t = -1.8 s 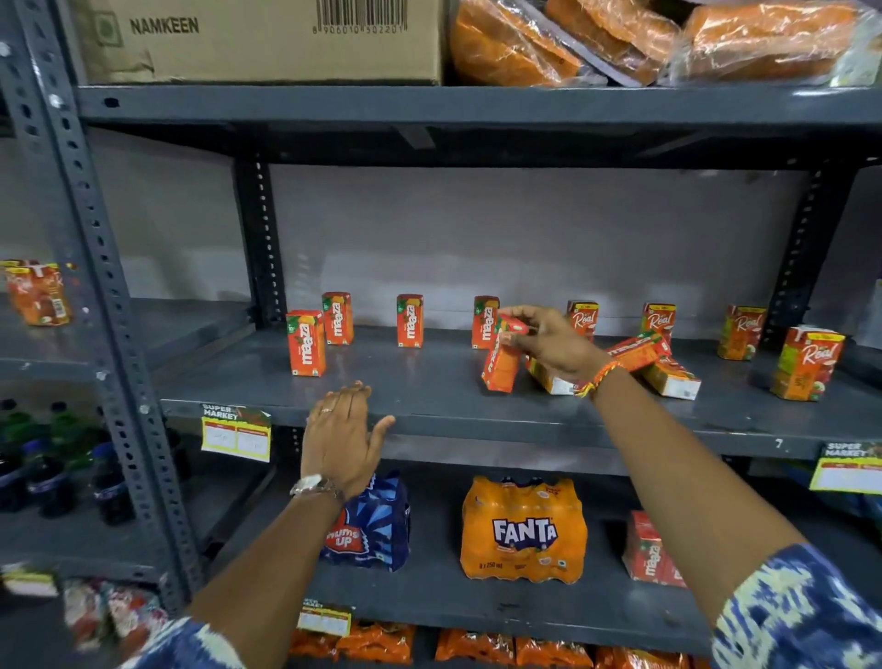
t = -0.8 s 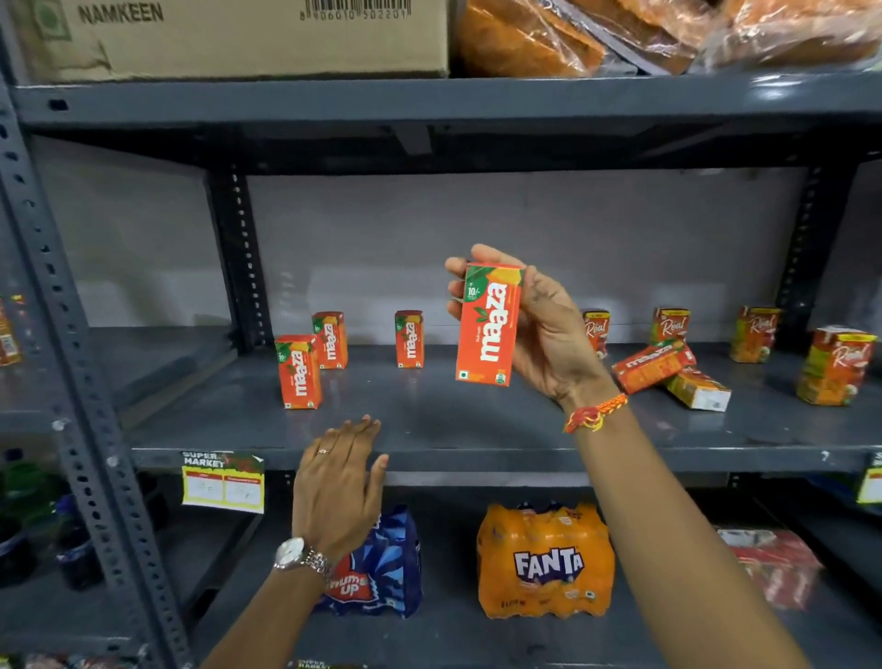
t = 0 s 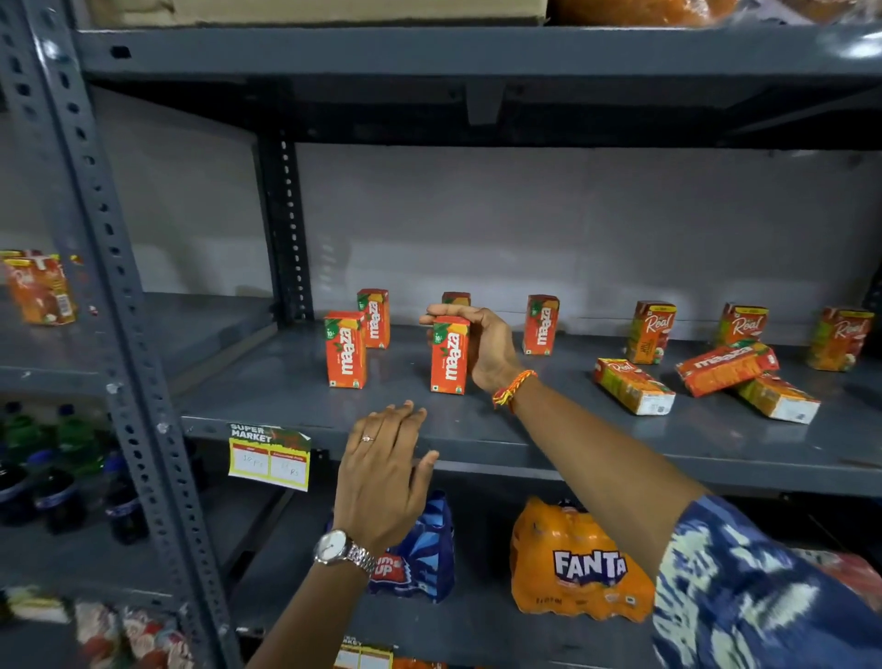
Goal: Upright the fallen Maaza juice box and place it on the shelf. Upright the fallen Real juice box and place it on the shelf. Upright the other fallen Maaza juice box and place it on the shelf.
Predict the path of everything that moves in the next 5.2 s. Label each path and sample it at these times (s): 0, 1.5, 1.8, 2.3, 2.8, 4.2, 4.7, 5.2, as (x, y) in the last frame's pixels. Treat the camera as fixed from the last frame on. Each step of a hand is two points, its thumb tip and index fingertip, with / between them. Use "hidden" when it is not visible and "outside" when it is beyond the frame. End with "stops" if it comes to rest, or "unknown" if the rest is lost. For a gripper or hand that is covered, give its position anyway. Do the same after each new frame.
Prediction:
orange Real juice box: (634, 386) (638, 366) (717, 317) (814, 341) outside (880, 370) stops
red Maaza juice box: (726, 367) (726, 367) (726, 367) (726, 367) (726, 367) (726, 371) (758, 358) (817, 334)
left hand: (428, 450)/(420, 418) (563, 453)/(538, 430) stops
right hand: (469, 315)/(439, 324) (627, 373)/(636, 372) (692, 334)/(687, 321) (767, 354)/(772, 329) (857, 368)/outside (744, 344)/(733, 333) unknown

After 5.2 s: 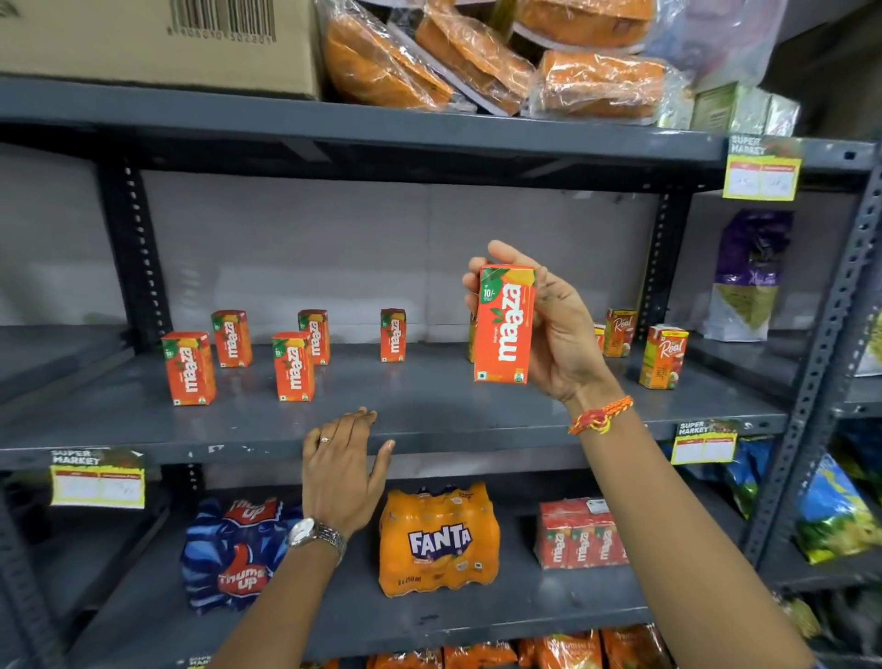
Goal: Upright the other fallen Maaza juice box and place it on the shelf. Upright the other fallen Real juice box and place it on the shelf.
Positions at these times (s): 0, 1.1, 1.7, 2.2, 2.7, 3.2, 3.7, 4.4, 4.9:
red Maaza juice box: (503, 324) (393, 361) stops
orange Real juice box: (554, 379) (554, 379) (545, 374) (535, 375) (512, 374) (507, 351) (508, 362) stops
left hand: (385, 442)/(370, 422) (381, 441)/(373, 421) (383, 442)/(370, 421) (382, 441)/(369, 421) (381, 442)/(369, 421) (381, 441)/(369, 420) (382, 442)/(370, 422) (387, 439)/(372, 422) (491, 388)/(465, 359)
right hand: (511, 269)/(485, 255) (415, 328)/(401, 321) (565, 359)/(578, 382) (538, 357)/(556, 377) (519, 373)/(528, 375) (510, 386)/(506, 374) (510, 390)/(512, 372) (508, 382)/(511, 365) (587, 381)/(609, 364)

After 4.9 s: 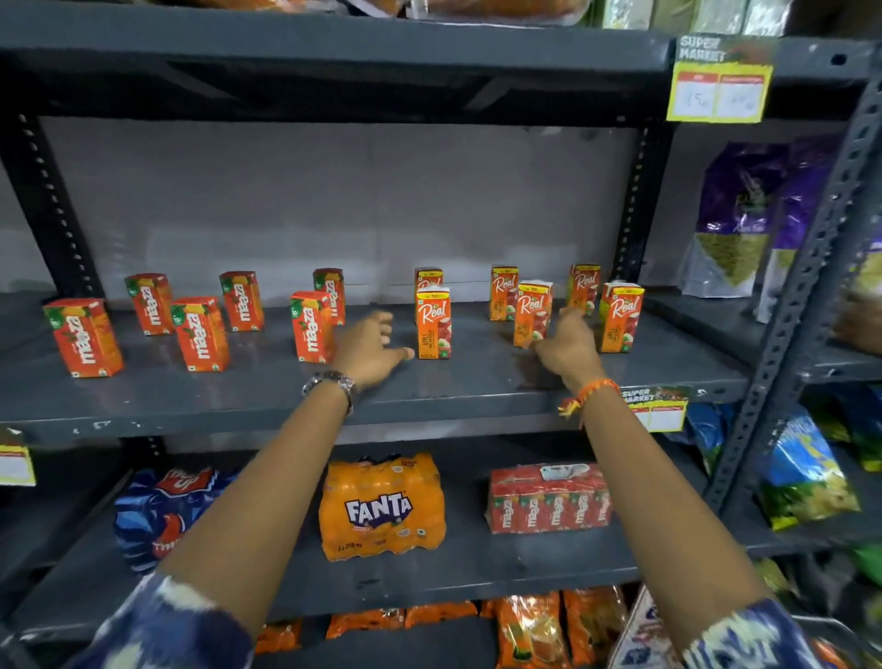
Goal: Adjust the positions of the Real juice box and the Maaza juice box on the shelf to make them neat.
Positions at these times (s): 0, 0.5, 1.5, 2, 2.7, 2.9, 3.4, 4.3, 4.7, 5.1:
left hand: (415, 355)/(392, 323) (439, 351)/(425, 338) (438, 353)/(423, 339) (400, 380)/(377, 357) (395, 413)/(365, 382) (397, 412)/(368, 380) (166, 381)/(148, 359) (196, 370)/(197, 351) stops
right hand: (526, 345)/(554, 325) (529, 333)/(534, 322) (536, 339)/(537, 335) (582, 328)/(590, 315) (598, 333)/(622, 329) (593, 335)/(619, 339) (371, 368)/(382, 331) (314, 365)/(333, 350) stops

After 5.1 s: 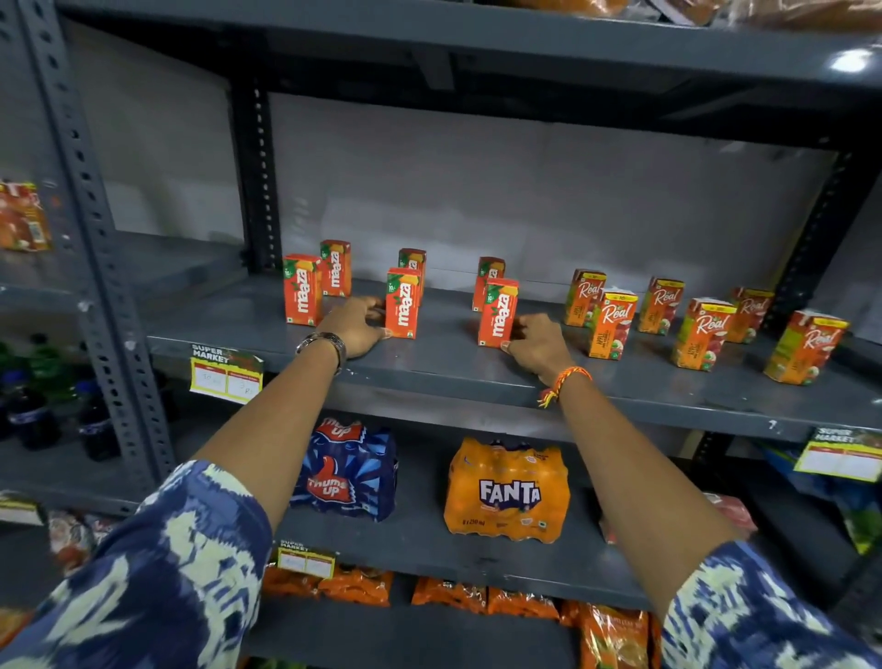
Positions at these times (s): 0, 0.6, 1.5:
left hand: (392, 334)/(391, 312) (329, 315)/(274, 292) (324, 313)/(306, 318)
right hand: (495, 342)/(505, 331) (535, 384)/(559, 374) (536, 414)/(556, 380)

